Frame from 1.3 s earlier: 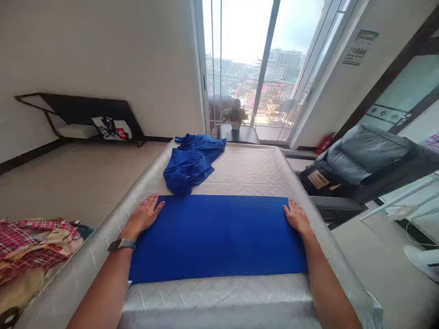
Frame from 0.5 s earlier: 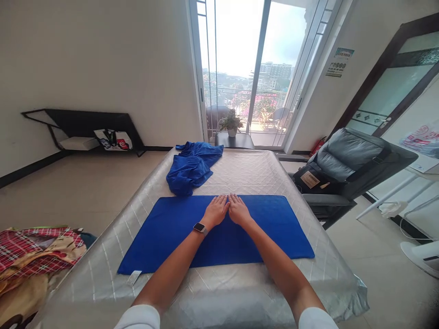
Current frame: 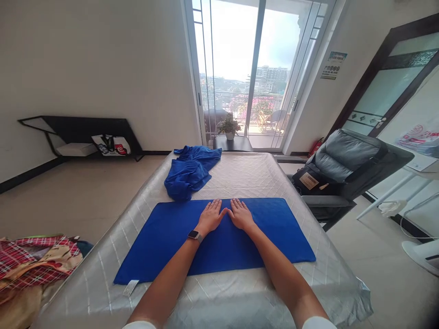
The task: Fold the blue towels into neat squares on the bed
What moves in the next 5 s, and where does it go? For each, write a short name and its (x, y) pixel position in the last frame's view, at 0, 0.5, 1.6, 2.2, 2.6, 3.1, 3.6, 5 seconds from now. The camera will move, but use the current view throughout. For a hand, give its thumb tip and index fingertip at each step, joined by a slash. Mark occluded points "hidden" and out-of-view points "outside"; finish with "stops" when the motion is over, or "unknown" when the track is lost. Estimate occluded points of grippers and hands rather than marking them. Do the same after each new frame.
left hand: (226, 210)/(222, 201) (168, 210)/(167, 203) (221, 206)/(221, 202) (229, 208)/(226, 200) (207, 211)/(206, 202) (167, 209)/(162, 202) (160, 208)/(154, 202) (192, 212)/(192, 203)
right hand: (228, 209)/(230, 200) (277, 206)/(280, 199) (229, 210)/(228, 202) (225, 211)/(224, 201) (253, 207)/(255, 199) (278, 206)/(282, 200) (278, 206)/(282, 200) (266, 206)/(267, 198)

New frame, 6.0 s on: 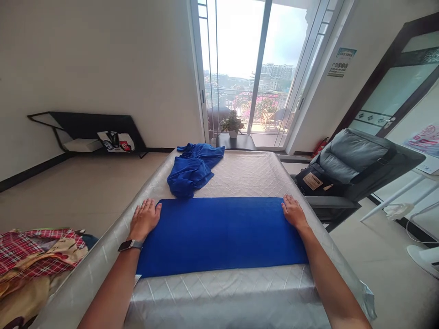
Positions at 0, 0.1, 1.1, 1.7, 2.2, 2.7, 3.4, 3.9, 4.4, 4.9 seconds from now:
left hand: (160, 206)/(154, 201) (168, 205)/(166, 199) (172, 208)/(168, 200) (219, 215)/(215, 203) (179, 233)/(178, 221) (194, 240)/(191, 221) (147, 256)/(143, 239) (172, 239)/(169, 223) (232, 207)/(231, 199) (208, 206)/(208, 199)
right hand: (283, 204)/(282, 196) (276, 204)/(274, 197) (280, 208)/(283, 200) (239, 217)/(240, 205) (272, 224)/(276, 212) (252, 232)/(253, 218) (295, 239)/(295, 225) (280, 229)/(277, 214) (229, 209)/(229, 199) (252, 206)/(255, 198)

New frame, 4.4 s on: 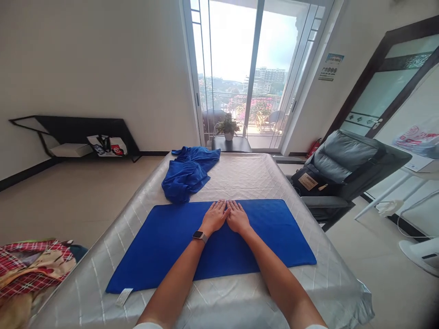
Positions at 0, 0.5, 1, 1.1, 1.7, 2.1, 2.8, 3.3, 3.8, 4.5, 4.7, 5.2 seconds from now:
left hand: (229, 210)/(228, 201) (205, 209)/(205, 202) (163, 210)/(159, 204) (163, 211)/(158, 204) (225, 209)/(225, 201) (223, 211)/(222, 202) (163, 211)/(157, 203) (171, 208)/(167, 200) (228, 212)/(226, 202) (166, 211)/(160, 202) (165, 212)/(159, 204) (164, 205)/(163, 200)
right hand: (226, 211)/(226, 201) (250, 207)/(252, 199) (275, 206)/(278, 199) (275, 206)/(278, 199) (227, 210)/(226, 200) (228, 211)/(229, 201) (279, 208)/(283, 201) (280, 207)/(282, 198) (226, 212)/(226, 202) (275, 207)/(279, 199) (275, 207)/(278, 199) (272, 204)/(272, 197)

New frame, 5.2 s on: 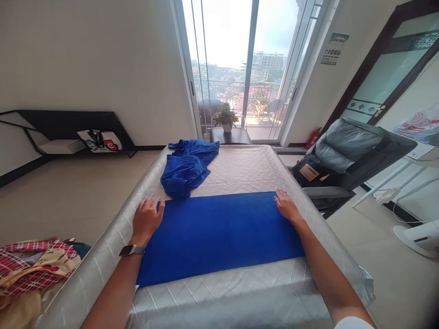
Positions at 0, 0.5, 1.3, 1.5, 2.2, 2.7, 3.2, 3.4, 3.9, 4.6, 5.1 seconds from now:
left hand: (165, 202)/(163, 197) (230, 206)/(229, 196) (163, 211)/(160, 201) (164, 211)/(160, 202) (169, 208)/(163, 198) (227, 205)/(227, 197) (206, 207)/(204, 198) (180, 210)/(178, 201) (164, 209)/(157, 202) (230, 214)/(227, 202) (160, 227)/(154, 216)
right hand: (274, 197)/(274, 190) (225, 211)/(224, 199) (279, 199)/(281, 192) (278, 200)/(280, 192) (278, 199)/(279, 191) (225, 207)/(225, 197) (256, 201)/(259, 192) (280, 200)/(283, 192) (280, 201)/(283, 193) (225, 216)/(225, 204) (286, 209)/(290, 201)

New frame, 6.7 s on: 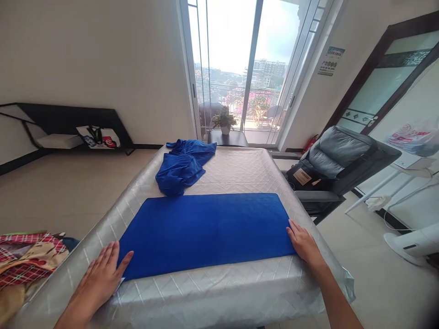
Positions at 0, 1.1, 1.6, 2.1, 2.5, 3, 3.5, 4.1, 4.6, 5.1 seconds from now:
blue towel with white tag: (209, 230) (209, 230) (210, 231) (230, 230) (220, 233) (196, 233) (197, 234) (200, 234) (199, 218) (226, 225)
left hand: (130, 255)/(120, 240) (306, 253)/(298, 251) (303, 255)/(300, 257) (327, 243)/(318, 245) (278, 240)/(272, 240) (137, 262)/(136, 268) (141, 263)/(137, 259) (140, 262)/(141, 257) (127, 235)/(135, 218) unknown
right hand: (288, 228)/(288, 219) (275, 195)/(277, 194) (276, 193)/(276, 193) (293, 190)/(294, 187) (259, 175)/(256, 175) (172, 189)/(170, 190) (172, 196)/(171, 198) (188, 191)/(183, 188) (246, 181)/(242, 178) (286, 171)/(282, 168)

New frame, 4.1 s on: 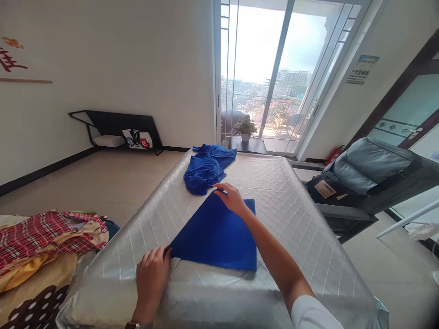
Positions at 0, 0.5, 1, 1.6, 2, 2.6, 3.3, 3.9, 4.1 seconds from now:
blue towel with white tag: (219, 234) (220, 217) (245, 226) (275, 211) (238, 226) (236, 228) (239, 240) (238, 271) (241, 265)
left hand: (170, 250)/(170, 246) (171, 222)/(177, 209) unknown
right hand: (215, 191)/(211, 188) (275, 187)/(271, 184) (315, 181)/(311, 177) (308, 149)/(304, 146) (234, 208)/(230, 204) (279, 264)/(272, 263) (310, 264)/(307, 258) (350, 287)/(347, 277) (340, 246)/(335, 238)

